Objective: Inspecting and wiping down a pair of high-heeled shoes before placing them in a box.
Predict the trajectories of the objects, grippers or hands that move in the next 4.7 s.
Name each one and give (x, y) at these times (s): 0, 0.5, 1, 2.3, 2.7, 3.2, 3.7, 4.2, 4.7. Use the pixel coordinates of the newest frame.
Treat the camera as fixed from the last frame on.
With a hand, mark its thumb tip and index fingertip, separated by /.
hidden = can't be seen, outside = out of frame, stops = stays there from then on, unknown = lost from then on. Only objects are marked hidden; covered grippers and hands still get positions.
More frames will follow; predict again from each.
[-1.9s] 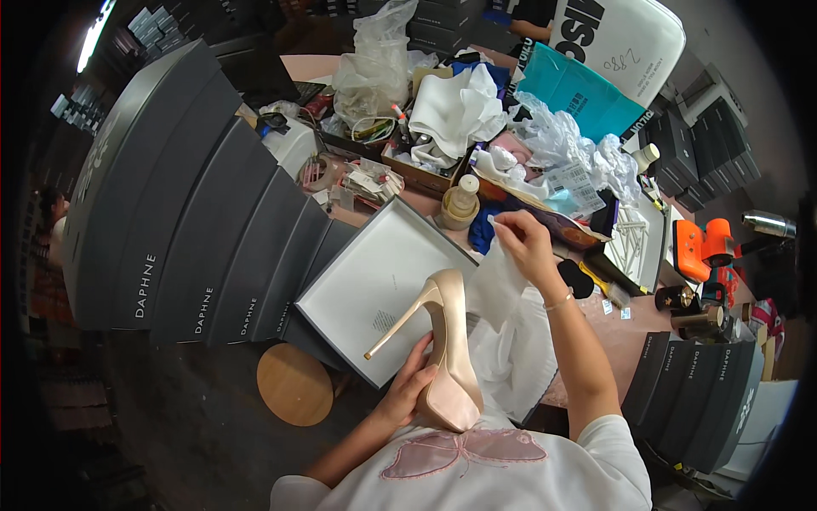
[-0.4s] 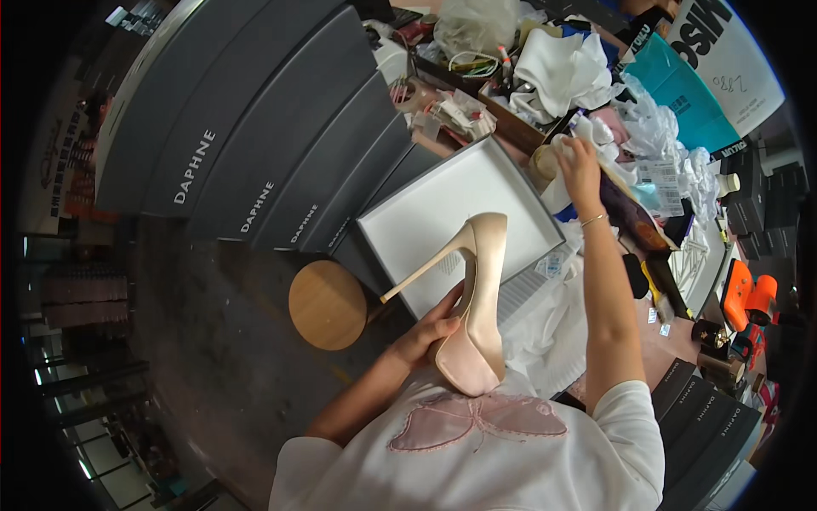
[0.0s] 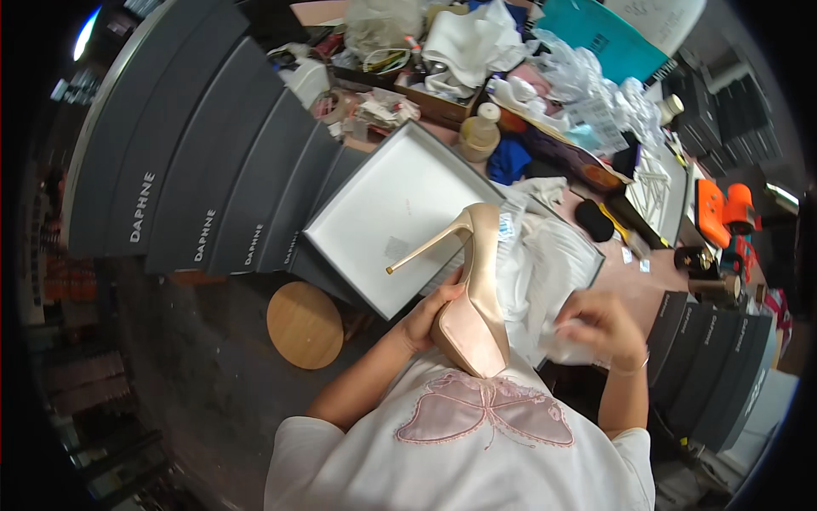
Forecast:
champagne satin high-heeled shoe: (477, 289) (525, 316) (529, 321) (529, 314) stops
white wiping cloth: (562, 345) (506, 369) (500, 380) (497, 349) (495, 374) (498, 376) (495, 349) (496, 356) (497, 363)
left hand: (462, 286)/(479, 263) (519, 313)/(531, 294) (518, 328)/(528, 299) (516, 324)/(527, 297) (516, 325)/(528, 298) (514, 320)/(527, 296) (515, 315)/(528, 296) (516, 322)/(528, 296) (517, 325)/(527, 298)
right hand: (559, 324)/(558, 315) (507, 387)/(511, 376) (502, 392)/(504, 380) (498, 378)/(495, 358) (501, 391)/(497, 371) (504, 391)/(500, 372) (504, 378)/(502, 365) (504, 383)/(505, 369) (508, 388)/(501, 369)

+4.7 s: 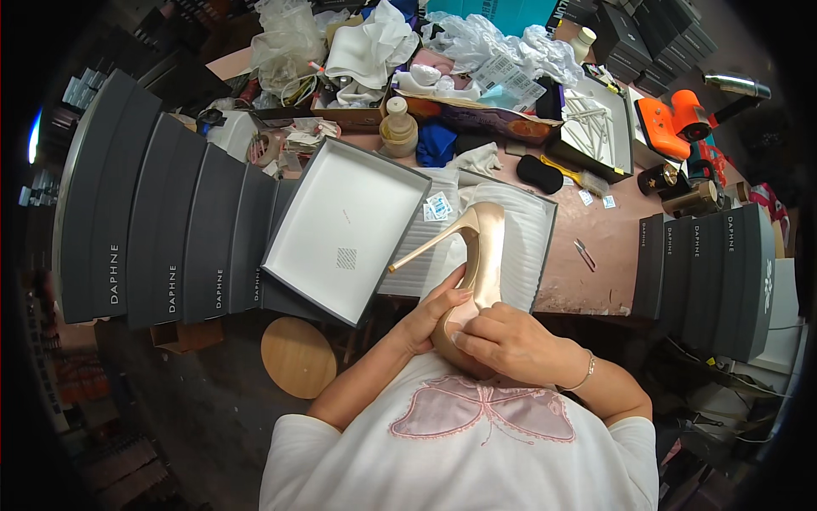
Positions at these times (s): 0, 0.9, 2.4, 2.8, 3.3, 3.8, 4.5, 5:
champagne satin high-heeled shoe: (484, 280) (485, 270) (476, 278) (475, 275) (478, 278) (482, 271) (495, 268) (489, 256)
white wiping cloth: (456, 335) (451, 313) (452, 322) (466, 342) (454, 336) (447, 316) (498, 337) (555, 342)
left hand: (469, 293)/(481, 266) (467, 291)/(479, 263) (455, 284)/(475, 266) (459, 287)/(475, 262) (460, 291)/(475, 265) (464, 288)/(478, 262) (477, 274)/(489, 249) (466, 261)/(486, 231)
right hand: (477, 357)/(460, 339) (469, 341)/(456, 324) (466, 347)/(458, 332) (471, 354)/(474, 347) (462, 353)/(455, 341) (465, 348)/(458, 337) (508, 349)/(504, 336) (561, 340)/(561, 333)

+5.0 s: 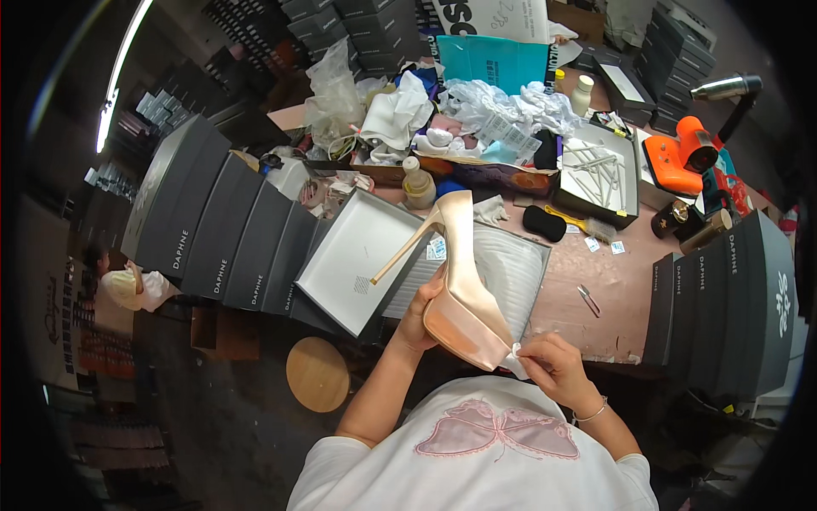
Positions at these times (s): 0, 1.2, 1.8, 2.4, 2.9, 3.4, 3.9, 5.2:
champagne satin high-heeled shoe: (461, 281) (581, 192) (617, 134) (625, 93) (629, 91) (630, 89) stops
white wiping cloth: (514, 363) (654, 200) stops
left hand: (435, 280)/(464, 262) (580, 190)/(570, 177) (617, 122)/(608, 123) (633, 84)/(606, 82) (636, 86)/(613, 80) (639, 86)/(614, 78) stops
right hand: (522, 362)/(521, 354) (655, 167)/(667, 163) stops

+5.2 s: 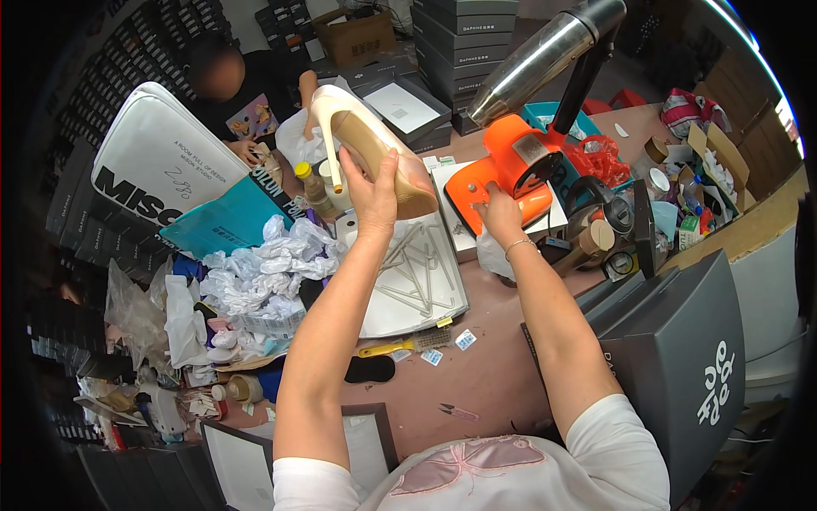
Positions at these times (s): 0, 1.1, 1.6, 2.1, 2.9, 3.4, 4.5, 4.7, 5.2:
champagne satin high-heeled shoe: (375, 148) (376, 138) (374, 140) (356, 169) (369, 300) (395, 292) (396, 235) stops
white wiping cloth: (493, 254) (492, 254) (492, 253) (490, 253) (459, 313) (464, 300) (466, 335) stops
left hand: (391, 154)/(348, 147) (404, 151)/(347, 134) (401, 152)/(344, 137) (364, 180)/(325, 166) (280, 294)/(346, 285) (392, 308)/(397, 289) (389, 230)/(409, 231) (392, 228)/(415, 222) (396, 223)/(420, 217)
right hand: (476, 206)/(488, 191) (475, 206)/(488, 191) (476, 205)/(488, 191) (473, 203)/(485, 189) (438, 241)/(412, 247) (454, 268)/(448, 267) (471, 333)/(475, 325) (471, 333)/(476, 324) unknown

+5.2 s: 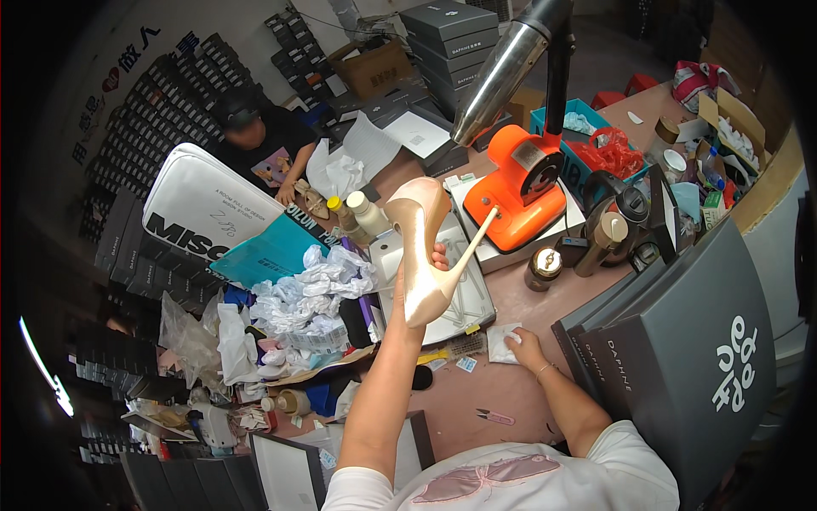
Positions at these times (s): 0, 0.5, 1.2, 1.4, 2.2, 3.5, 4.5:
champagne satin high-heeled shoe: (420, 249) (422, 251) (430, 252) (431, 253) (446, 253) (439, 243) (439, 245)
left hand: (413, 241)/(435, 233) (416, 241)/(440, 230) (421, 250)/(439, 248) (424, 251)/(436, 245) (442, 263)/(438, 242) (432, 241)/(440, 232) (427, 235)/(447, 237)

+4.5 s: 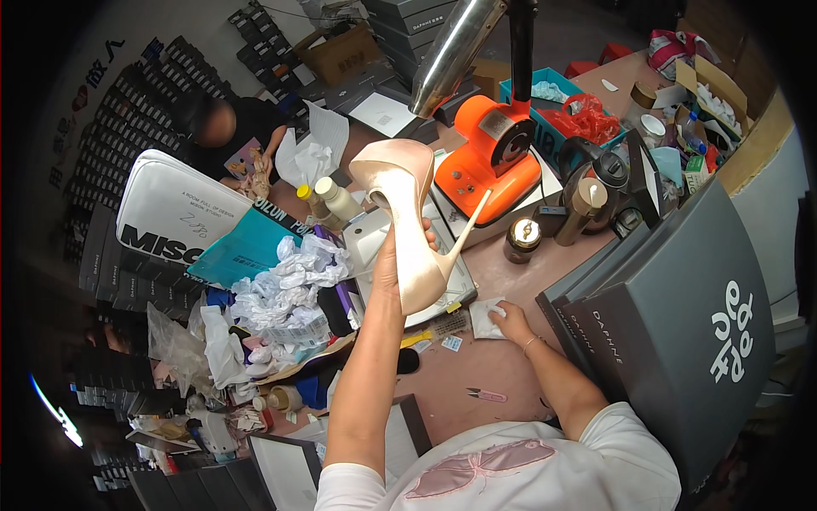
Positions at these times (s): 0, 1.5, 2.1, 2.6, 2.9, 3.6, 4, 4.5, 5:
champagne satin high-heeled shoe: (408, 224) (395, 484) outside outside outside outside outside outside outside
white wiping cloth: (486, 318) (457, 230) outside outside outside outside outside outside (338, 504)
left hand: (395, 215)/(417, 215) (411, 506)/(401, 473) outside outside outside outside/(317, 506) outside/(308, 505) (303, 510)/(307, 494) (295, 507)/(300, 489)
right hand: (490, 314)/(495, 306) (449, 233)/(449, 216) outside outside outside outside outside outside (335, 501)/(335, 501)

